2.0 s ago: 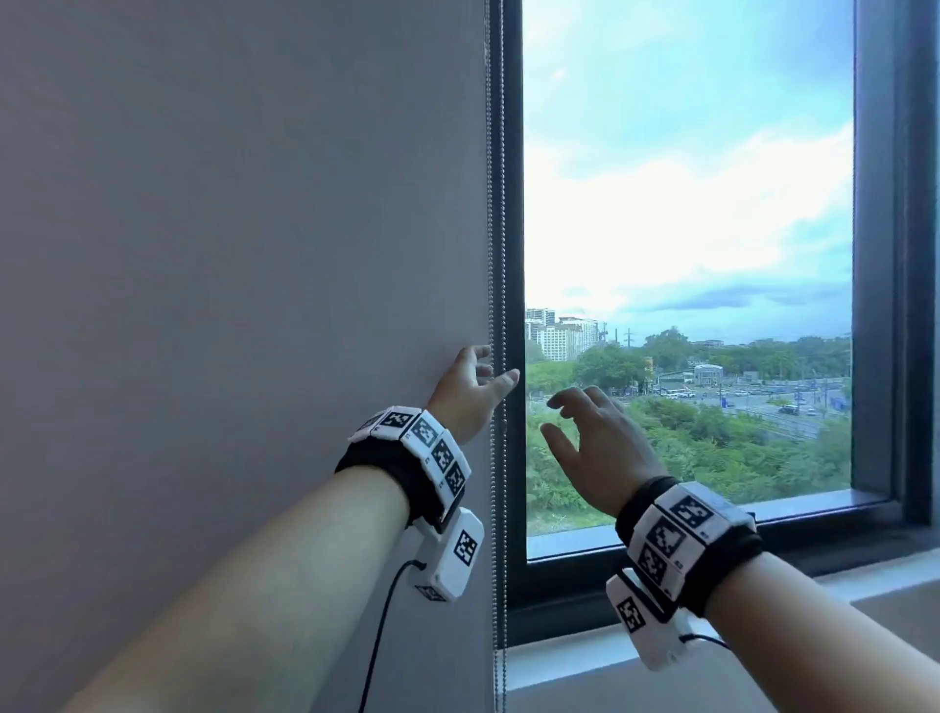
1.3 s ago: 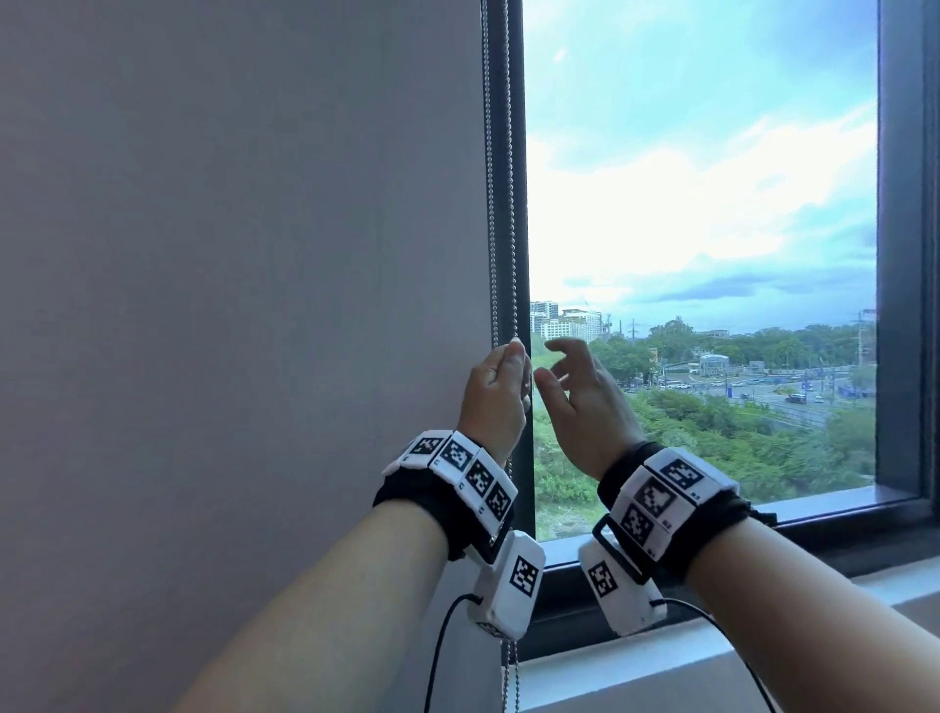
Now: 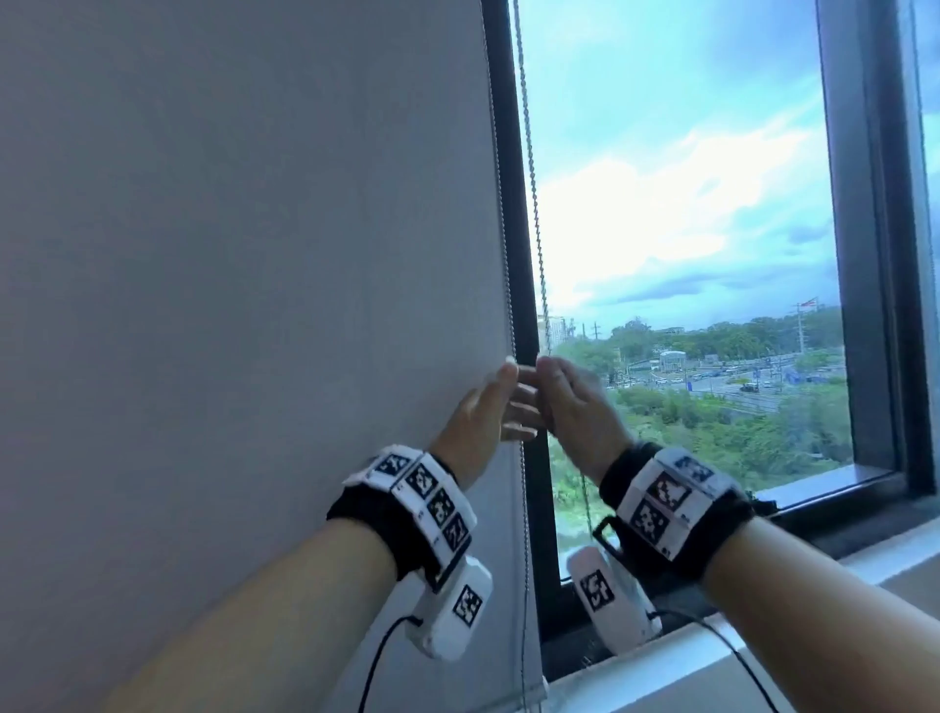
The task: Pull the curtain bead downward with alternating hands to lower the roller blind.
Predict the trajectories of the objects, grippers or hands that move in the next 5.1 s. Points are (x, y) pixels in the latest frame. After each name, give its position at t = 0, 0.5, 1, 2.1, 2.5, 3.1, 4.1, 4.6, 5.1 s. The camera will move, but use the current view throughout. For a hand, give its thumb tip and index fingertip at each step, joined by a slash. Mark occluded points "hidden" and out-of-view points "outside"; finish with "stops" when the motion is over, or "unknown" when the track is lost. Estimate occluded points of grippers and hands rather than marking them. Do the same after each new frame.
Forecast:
silver bead chain loop: (548, 360) (533, 338) (539, 328) (543, 343) (540, 374) (523, 332) (535, 355) (529, 352) (515, 337)
gray roller blind: (257, 345) (270, 326) (265, 309) (238, 205) (241, 174) (253, 103) (266, 14) (454, 4) hidden
left hand: (513, 362)/(548, 392) (528, 225)/(541, 261) (537, 303)/(547, 340) (507, 316)/(539, 350) (540, 207)/(549, 236) (523, 332)/(534, 373) (508, 424)/(539, 452) (523, 203)/(544, 241) (517, 341)/(525, 381)
right hand: (535, 358)/(518, 393) (523, 497)/(516, 519) (552, 384)/(531, 421) (529, 346)/(509, 370) (529, 415)/(529, 452) (555, 436)/(518, 458) (534, 360)/(530, 401) (531, 424)/(526, 448) (533, 424)/(504, 445)

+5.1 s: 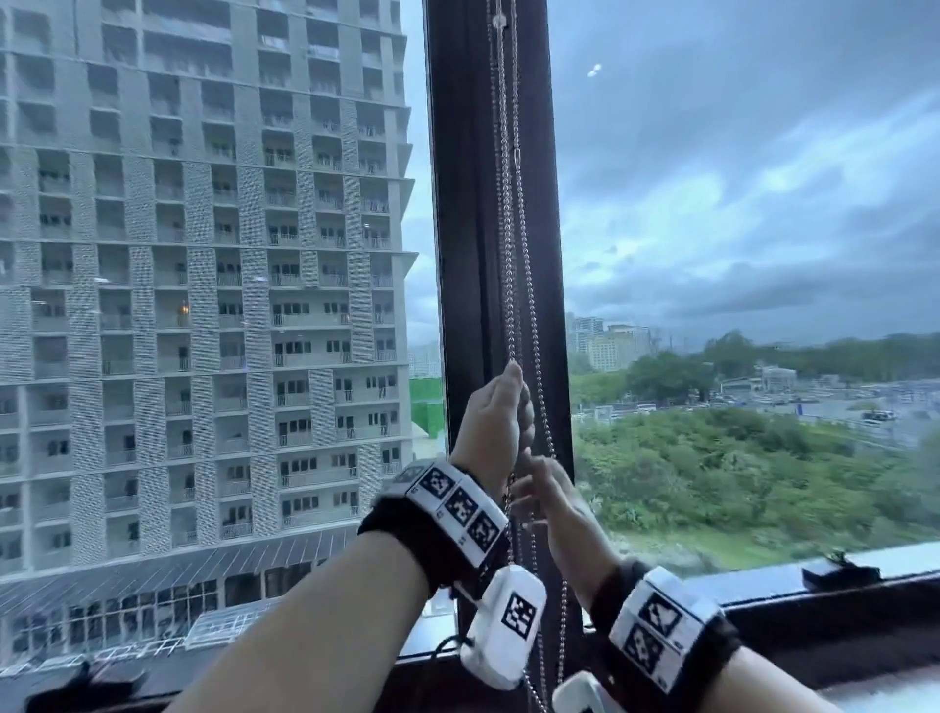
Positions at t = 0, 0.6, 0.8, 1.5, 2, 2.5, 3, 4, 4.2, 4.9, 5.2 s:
silver bead chain loop: (513, 360) (501, 329) (512, 388) (508, 360) (501, 325) (511, 398) (522, 334) (510, 364) (514, 338) (491, 349) (479, 371)
left hand: (516, 364)/(518, 410) (539, 488)/(544, 515) (537, 531)/(550, 557) (498, 248)/(510, 282) (500, 304)/(505, 342) (511, 465)/(518, 504) (509, 440)/(550, 486) (500, 252)/(502, 290) (513, 309)/(515, 351) (492, 354)/(510, 393) (474, 380)/(492, 414)
right hand: (530, 457)/(501, 477) (497, 327)/(490, 366) (503, 395)/(501, 438) (497, 535)/(472, 549) (535, 338)/(499, 371) (502, 291)/(482, 305) (524, 297)/(516, 341) (515, 473)/(498, 512) (514, 461)/(500, 494) (512, 396)/(500, 410) (511, 381)/(505, 367)

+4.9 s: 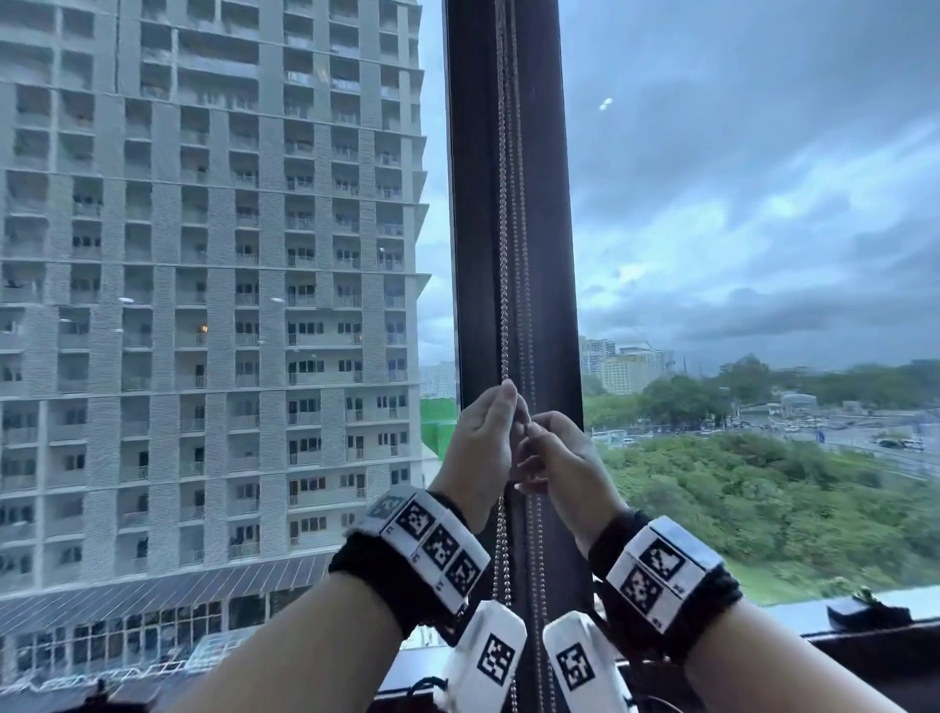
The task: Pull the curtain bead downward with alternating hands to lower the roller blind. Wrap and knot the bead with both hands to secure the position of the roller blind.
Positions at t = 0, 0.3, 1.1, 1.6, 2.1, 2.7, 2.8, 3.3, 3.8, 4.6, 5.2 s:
silver bead chain loop: (507, 379) (495, 401) (519, 378) (558, 414) (559, 451) (576, 364) (576, 365) (563, 366) (544, 371) (565, 363) (569, 377)
left hand: (508, 384)/(525, 423) (490, 408)/(507, 443) (526, 458)/(541, 486) (541, 435)/(536, 431) (554, 471)/(583, 437) (567, 388)/(568, 378) (566, 384)/(569, 376) (521, 382)/(552, 381) (559, 345)/(566, 374) (492, 349)/(504, 376) (525, 480)/(512, 524)
right hand: (527, 425)/(515, 438) (526, 411)/(520, 397) (509, 380)/(488, 399) (557, 428)/(544, 442) (587, 501)/(597, 491) (585, 361)/(567, 371) (574, 343)/(565, 369) (549, 360)/(546, 379) (551, 371)/(556, 389) (592, 366)/(591, 387) (580, 366)/(582, 393)

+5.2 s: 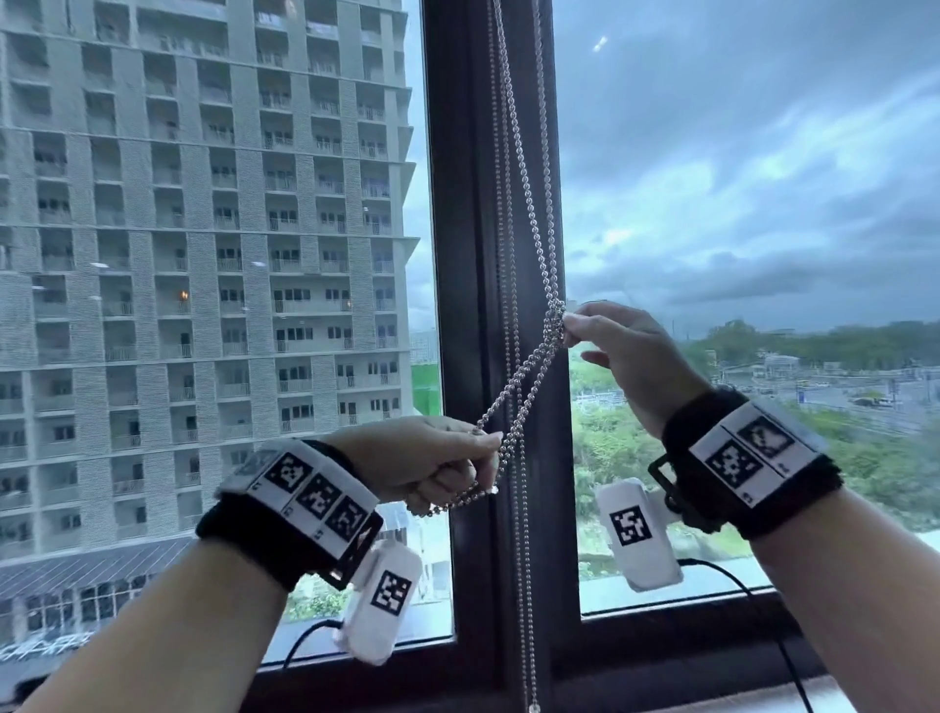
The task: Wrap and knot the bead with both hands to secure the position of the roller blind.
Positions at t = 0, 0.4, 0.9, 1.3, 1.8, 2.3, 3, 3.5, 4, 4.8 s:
silver bead chain loop: (552, 326) (563, 319) (554, 332) (569, 341) (576, 278) (535, 290) (544, 291) (537, 271) (563, 274) (495, 268)
left hand: (504, 439)/(490, 485) (445, 387)/(434, 411) (535, 480)/(511, 514) (500, 365)/(500, 388) (528, 290)/(555, 294) (534, 263)/(537, 293) (543, 293)/(552, 328) (510, 287)/(513, 309) (552, 288)/(569, 305) (463, 274)/(469, 286)
right hand: (564, 315)/(566, 344) (585, 316)/(579, 336) (553, 328)/(543, 285) (565, 354)/(570, 358) (597, 278)/(626, 298) (583, 290)/(580, 277) (542, 282)/(545, 322) (607, 221)/(620, 259) (633, 214)/(607, 205) (603, 307)/(590, 337)

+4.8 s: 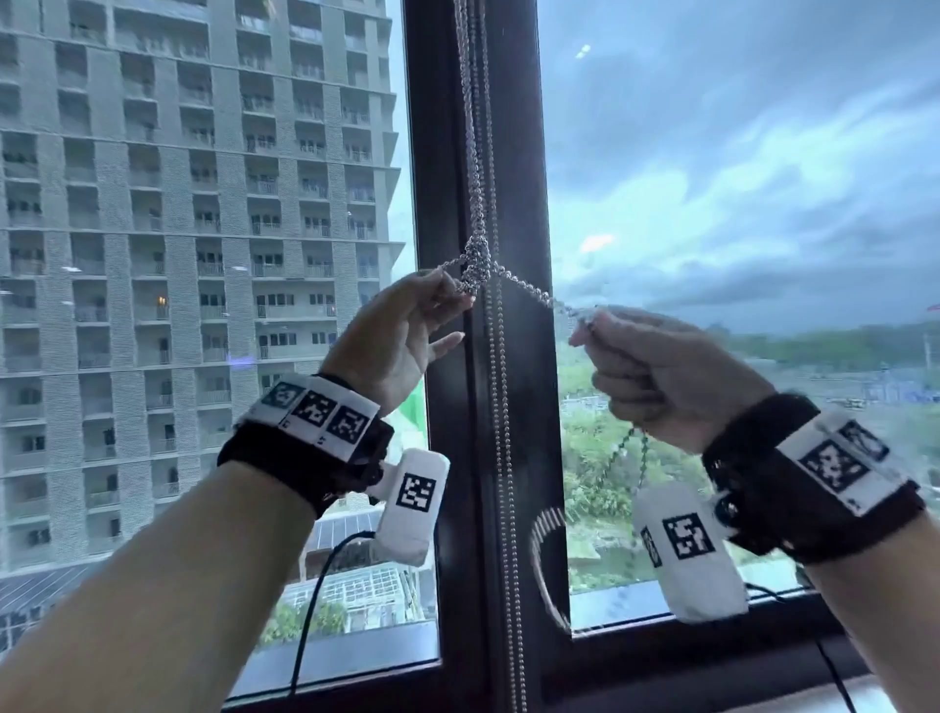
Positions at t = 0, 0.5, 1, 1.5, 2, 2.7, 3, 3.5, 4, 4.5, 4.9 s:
silver bead chain loop: (479, 272) (511, 321) (512, 334) (508, 271) (505, 271) (503, 271) (501, 270) (527, 283) (519, 292) (475, 298) (507, 325)
left hand: (445, 278)/(452, 291) (505, 314)/(499, 313) (521, 343)/(517, 339) (487, 249)/(478, 237) (453, 283)/(494, 277) (518, 240)/(510, 282) (476, 224)/(445, 287) (483, 327)/(481, 356) (480, 363)/(475, 395) (475, 401)/(470, 433) (480, 373)/(482, 414)
right hand: (594, 314)/(581, 346) (513, 458)/(518, 495) (551, 431)/(542, 436) (529, 268)/(502, 299) (516, 253)/(505, 276) (516, 261)/(506, 281) (527, 275)/(528, 295) (549, 273)/(538, 298) (529, 283)/(527, 291) (525, 323)/(541, 270) (470, 345)/(500, 356)

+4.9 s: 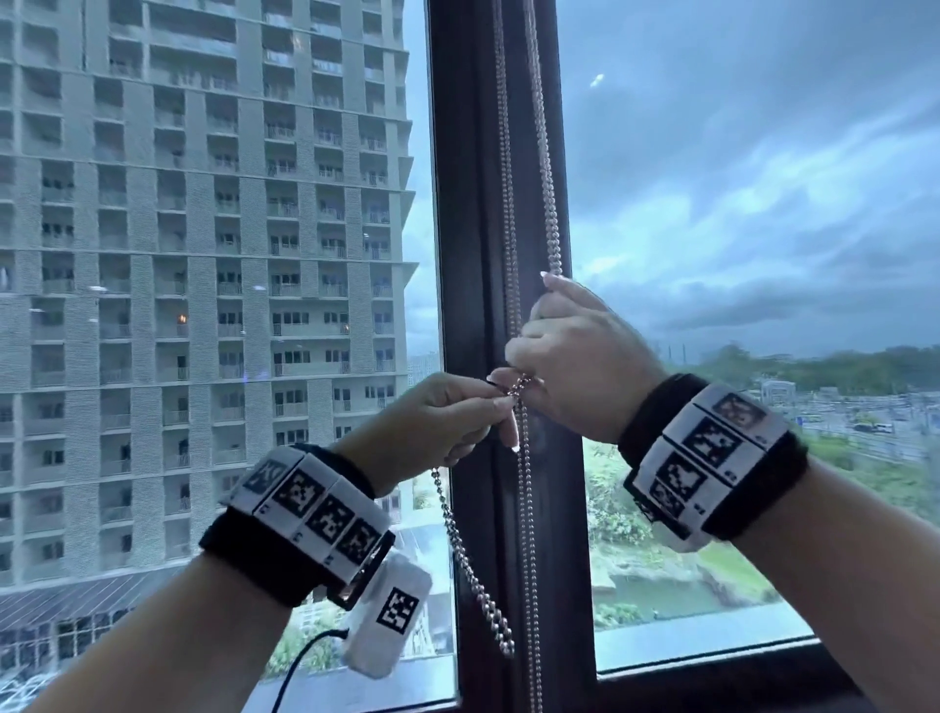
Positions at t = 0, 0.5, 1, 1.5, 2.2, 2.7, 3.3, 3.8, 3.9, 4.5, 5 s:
silver bead chain loop: (536, 353) (550, 271) (565, 274) (547, 280) (559, 281) (556, 264) (540, 262) (562, 322) (562, 328) (551, 333) (542, 329)
left hand: (509, 401)/(511, 443) (483, 303)/(525, 318) (572, 255)/(567, 291) (545, 258)/(561, 278) (570, 276)/(574, 289) (556, 266)/(548, 289) (527, 294)/(516, 281) (554, 334)/(573, 312) (559, 309)/(579, 308) (571, 270)/(581, 307) (561, 272)/(558, 320)
right hand: (499, 372)/(528, 383) (542, 270)/(551, 293) (580, 258)/(564, 247) (567, 270)/(543, 261) (551, 284)/(540, 284) (582, 220)/(587, 233) (612, 283)/(604, 301) (571, 378)/(579, 424) (570, 384)/(575, 428) (537, 399)/(550, 438) (527, 400)/(535, 441)

